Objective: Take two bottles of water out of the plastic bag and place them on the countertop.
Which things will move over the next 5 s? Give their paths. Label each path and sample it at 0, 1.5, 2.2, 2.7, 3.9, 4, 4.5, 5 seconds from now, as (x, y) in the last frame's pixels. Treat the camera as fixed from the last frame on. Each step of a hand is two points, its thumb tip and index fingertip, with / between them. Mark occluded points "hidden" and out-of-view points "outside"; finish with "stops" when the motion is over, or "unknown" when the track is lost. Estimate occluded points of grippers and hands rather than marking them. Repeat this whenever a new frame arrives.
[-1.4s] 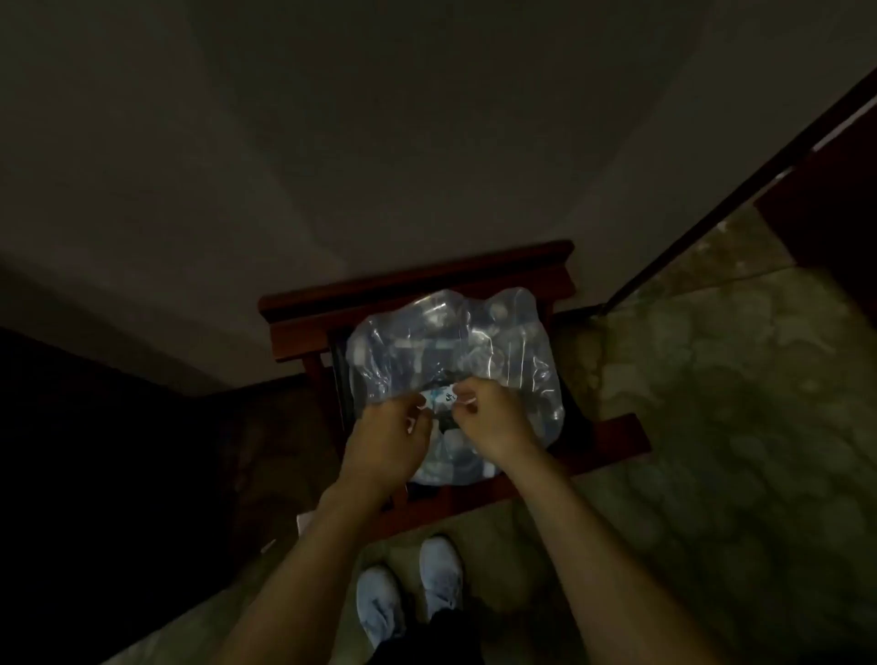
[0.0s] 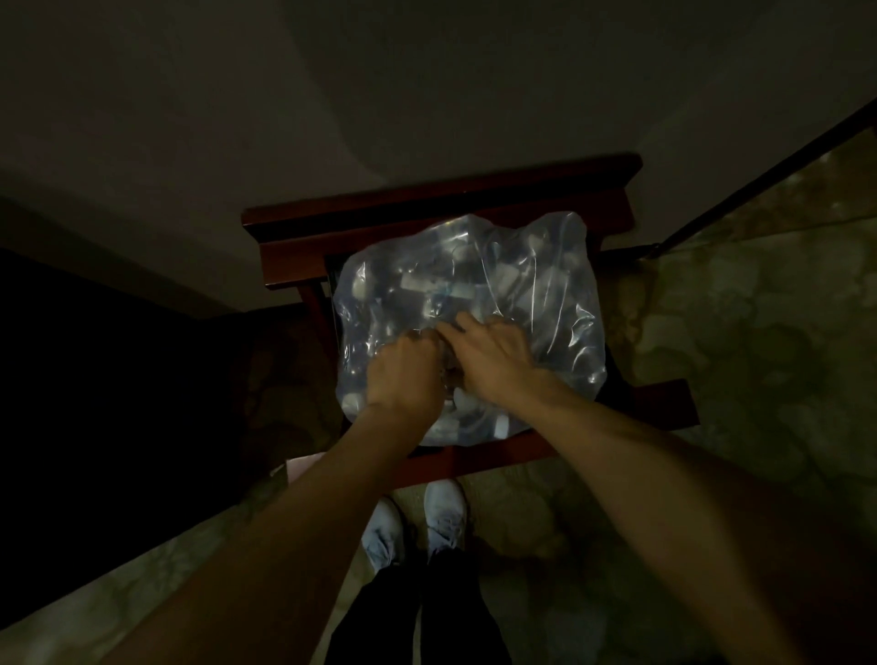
clear water bottle with white cap: hidden (463, 327) (458, 334) (432, 327) (367, 330) (371, 335) (397, 349) (357, 356)
clear water bottle with white cap: hidden hidden hidden hidden hidden (468, 363) (461, 330) (451, 346)
left hand: (425, 365)/(430, 338) (453, 372)/(431, 326) (473, 362)/(454, 314) (451, 346)/(439, 297) (392, 298)/(410, 296) (398, 303)/(417, 301) (428, 325)/(441, 307) (372, 335)/(410, 316)
right hand: (446, 374)/(439, 319) (454, 378)/(453, 326) (443, 326)/(462, 308) (478, 330)/(469, 315) (465, 381)/(463, 375) (467, 363)/(465, 353) (458, 312)/(453, 288) (446, 197)/(433, 230)

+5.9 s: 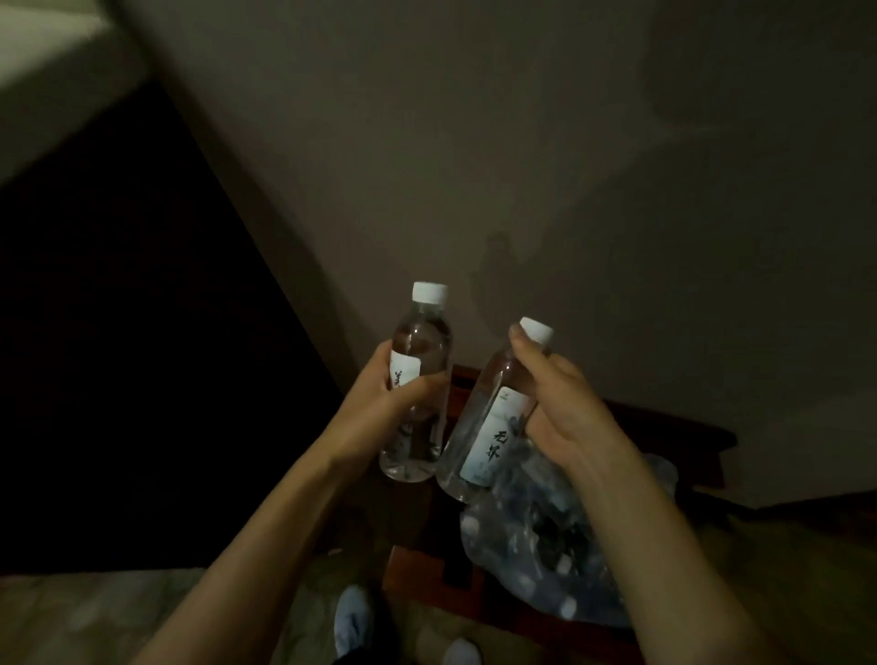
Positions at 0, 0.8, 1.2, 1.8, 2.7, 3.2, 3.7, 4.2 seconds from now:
clear water bottle with white cap: (418, 385) outside outside outside outside outside outside outside
clear water bottle with white cap: (495, 414) (71, 19) outside outside outside outside outside outside
left hand: (446, 380)/(430, 352) outside outside outside outside outside outside outside
right hand: (507, 328)/(494, 340) outside outside outside outside outside outside outside

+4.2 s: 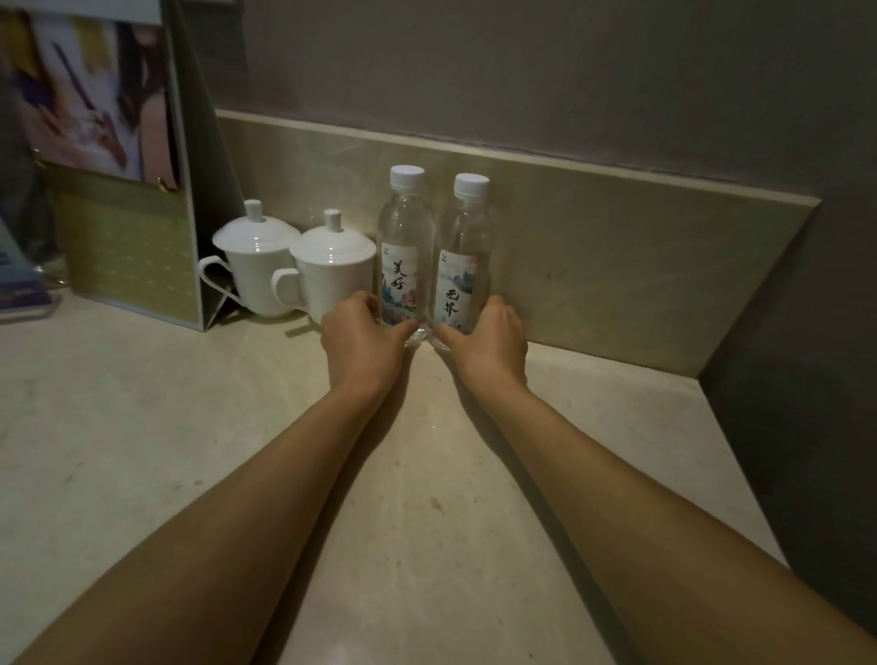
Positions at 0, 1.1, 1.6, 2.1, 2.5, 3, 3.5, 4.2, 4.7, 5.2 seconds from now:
left hand: (417, 316)/(388, 316) (453, 316)/(441, 317) outside/(866, 434) outside outside outside outside outside outside outside
right hand: (439, 319)/(477, 309) (485, 327)/(516, 318) outside/(850, 454) outside outside outside outside outside outside outside

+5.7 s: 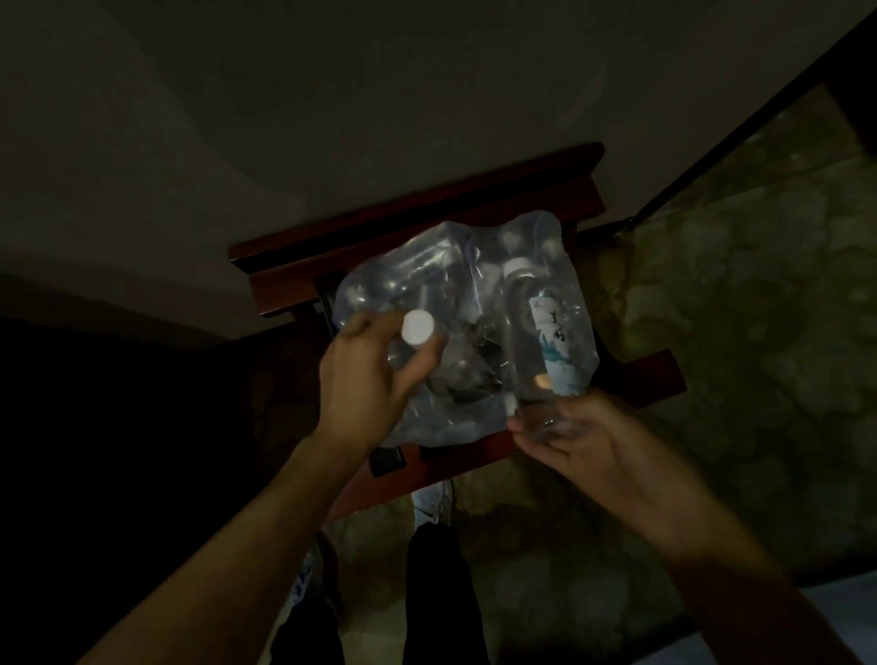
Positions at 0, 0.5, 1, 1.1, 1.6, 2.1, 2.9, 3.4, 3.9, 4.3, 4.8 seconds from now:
clear water bottle with white cap: (537, 350) (488, 296) hidden hidden hidden hidden hidden hidden hidden hidden hidden
clear water bottle with white cap: (438, 354) (294, 306) hidden hidden hidden hidden hidden hidden hidden hidden hidden
left hand: (442, 335)/(423, 328) (204, 154)/(283, 184) unknown
right hand: (554, 411)/(526, 387) (521, 322)/(499, 313) outside unknown

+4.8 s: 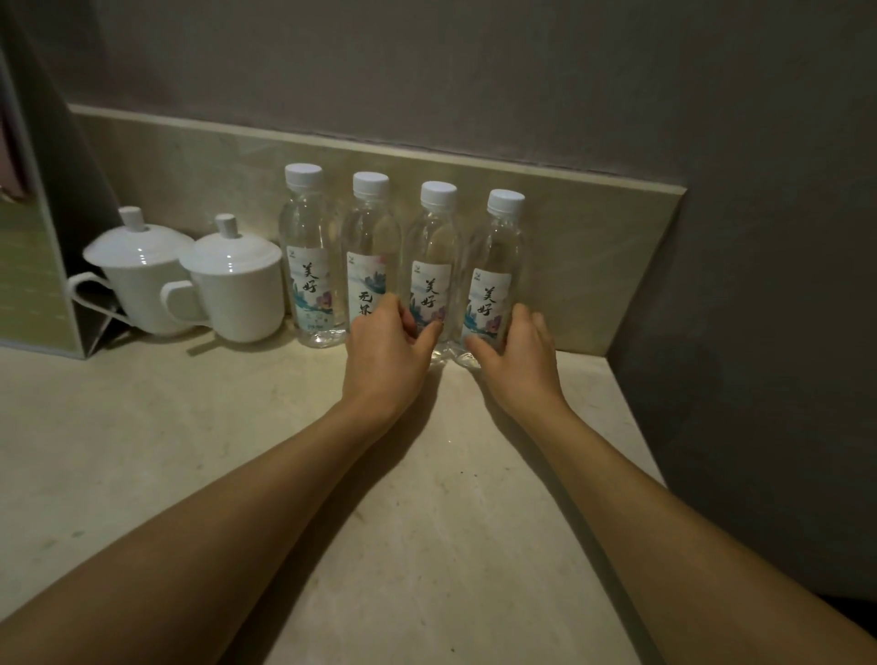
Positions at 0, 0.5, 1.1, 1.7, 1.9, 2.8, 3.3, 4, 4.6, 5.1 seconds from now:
left hand: (438, 318)/(418, 324) (438, 316)/(419, 326) (449, 317)/(433, 338) outside outside outside outside outside outside outside
right hand: (469, 330)/(496, 316) (472, 334)/(494, 316) (472, 332)/(511, 291) outside outside outside outside outside outside outside

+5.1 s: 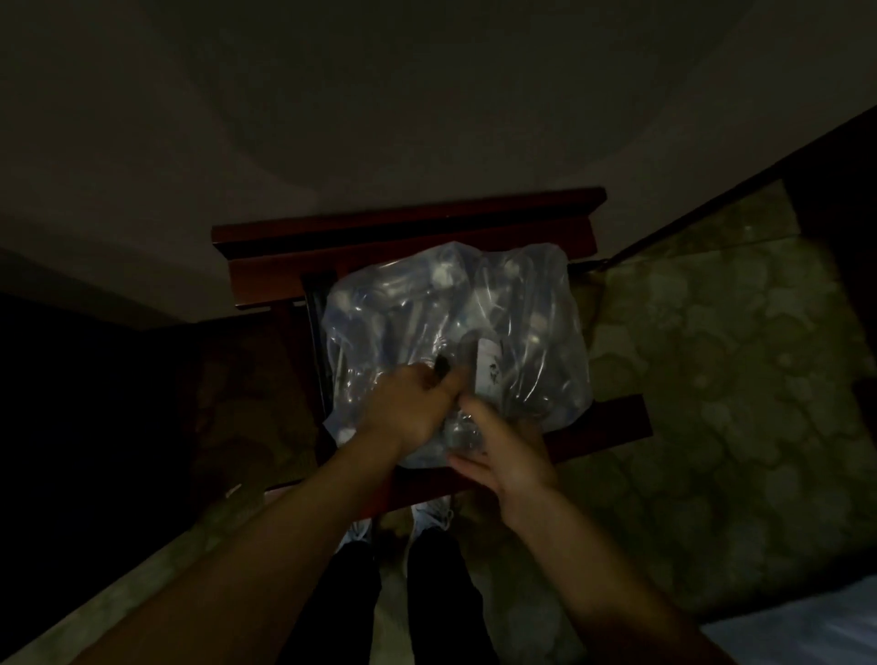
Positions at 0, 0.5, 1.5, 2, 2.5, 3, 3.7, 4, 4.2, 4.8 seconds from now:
clear water bottle with white cap: (474, 387) (405, 414) (373, 368) (374, 364) (386, 370) (374, 392) (47, 356) hidden hidden hidden
clear water bottle with white cap: hidden hidden hidden (453, 364) (461, 386) (445, 415) (280, 334) hidden hidden hidden
left hand: (468, 359)/(458, 393) (431, 401)/(415, 412) (385, 376)/(387, 358) (388, 374)/(385, 358) (400, 374)/(400, 365) (391, 388)/(415, 394) outside/(167, 305) unknown
right hand: (455, 394)/(471, 396) (479, 389)/(470, 400) (450, 361)/(457, 385) (453, 342)/(448, 348) (439, 380)/(438, 385) (420, 469)/(439, 427) (266, 502)/(325, 329) unknown

